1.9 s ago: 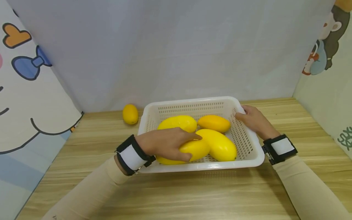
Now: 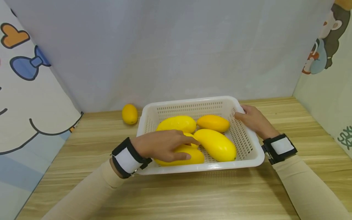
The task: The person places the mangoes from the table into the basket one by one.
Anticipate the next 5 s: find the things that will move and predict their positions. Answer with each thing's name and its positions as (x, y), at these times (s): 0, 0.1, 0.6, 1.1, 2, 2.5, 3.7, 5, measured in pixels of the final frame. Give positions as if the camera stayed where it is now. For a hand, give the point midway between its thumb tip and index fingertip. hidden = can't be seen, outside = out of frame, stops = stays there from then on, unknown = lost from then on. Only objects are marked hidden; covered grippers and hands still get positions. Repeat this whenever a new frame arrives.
large long yellow mango: (179, 156) (179, 156) (178, 156) (178, 156) (175, 156) (173, 157) stops
left hand: (191, 149) (191, 148) (188, 148) (186, 148) (182, 149) (179, 151) (176, 150) (150, 117)

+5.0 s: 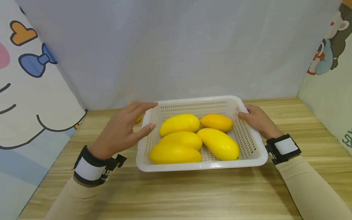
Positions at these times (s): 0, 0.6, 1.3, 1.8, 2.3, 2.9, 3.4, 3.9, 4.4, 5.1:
left hand: (155, 115) (146, 117) (137, 114) (136, 114) (134, 110) (131, 106) (129, 101) (132, 99) (136, 97) (139, 98)

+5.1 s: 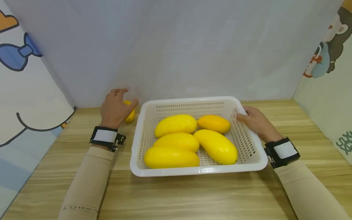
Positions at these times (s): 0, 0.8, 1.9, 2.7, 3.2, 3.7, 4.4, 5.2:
small orange-yellow mango: (128, 112) (128, 111) (128, 111) (126, 109) (125, 105) (126, 98) (131, 94) (140, 95)
left hand: (133, 96) (134, 102) (132, 109) (130, 107) (130, 103) (130, 96) (137, 91) (146, 92)

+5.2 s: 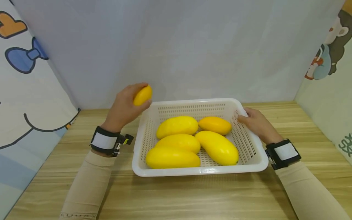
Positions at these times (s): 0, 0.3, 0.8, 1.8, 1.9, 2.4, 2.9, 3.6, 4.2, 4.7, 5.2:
small orange-yellow mango: (142, 96) (145, 97) (151, 100) (158, 105) (159, 107) (169, 113) (175, 118) (180, 124) (180, 127) (179, 127) (176, 127)
left hand: (148, 94) (152, 95) (157, 98) (164, 105) (166, 107) (173, 114) (179, 120) (183, 126) (183, 129) stops

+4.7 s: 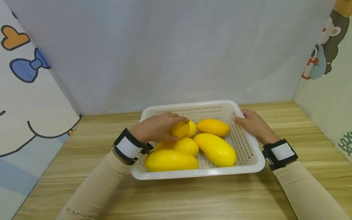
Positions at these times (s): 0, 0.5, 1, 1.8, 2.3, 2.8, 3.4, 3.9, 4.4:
small orange-yellow mango: (176, 130) (173, 130) (170, 131) (167, 131) stops
left hand: (180, 130) (179, 130) (176, 132) (177, 132) (177, 132) (181, 125) (170, 107) (152, 101) (143, 103)

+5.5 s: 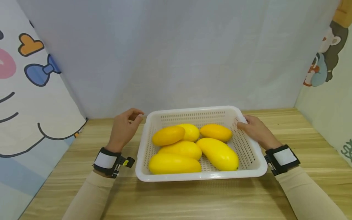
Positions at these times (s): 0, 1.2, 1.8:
left hand: (143, 114) (149, 125) (149, 124)

